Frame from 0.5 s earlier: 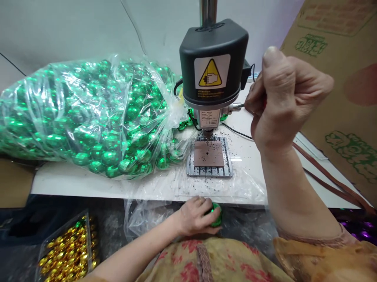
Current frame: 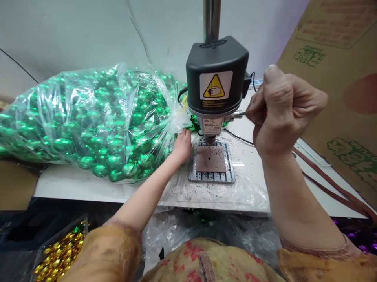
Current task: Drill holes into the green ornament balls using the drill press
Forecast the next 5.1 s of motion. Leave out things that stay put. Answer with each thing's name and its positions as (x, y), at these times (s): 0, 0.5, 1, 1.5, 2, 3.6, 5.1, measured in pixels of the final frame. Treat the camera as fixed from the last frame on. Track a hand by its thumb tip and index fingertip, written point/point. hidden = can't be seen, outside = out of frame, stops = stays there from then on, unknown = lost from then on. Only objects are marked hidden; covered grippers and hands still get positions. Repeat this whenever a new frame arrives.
shiny green ornament ball: hidden (192, 131) (199, 154) (205, 155) (207, 155) (210, 155) hidden
left hand: (187, 140)/(193, 137) (192, 135)/(193, 126) (204, 161)/(201, 147) (211, 161)/(207, 148) (213, 160)/(206, 148) (216, 160)/(209, 148) (177, 154)/(180, 155)
right hand: (269, 69)/(251, 112) (270, 69)/(252, 114) (270, 69)/(254, 115) (273, 64)/(256, 116) (270, 59)/(252, 112) unknown

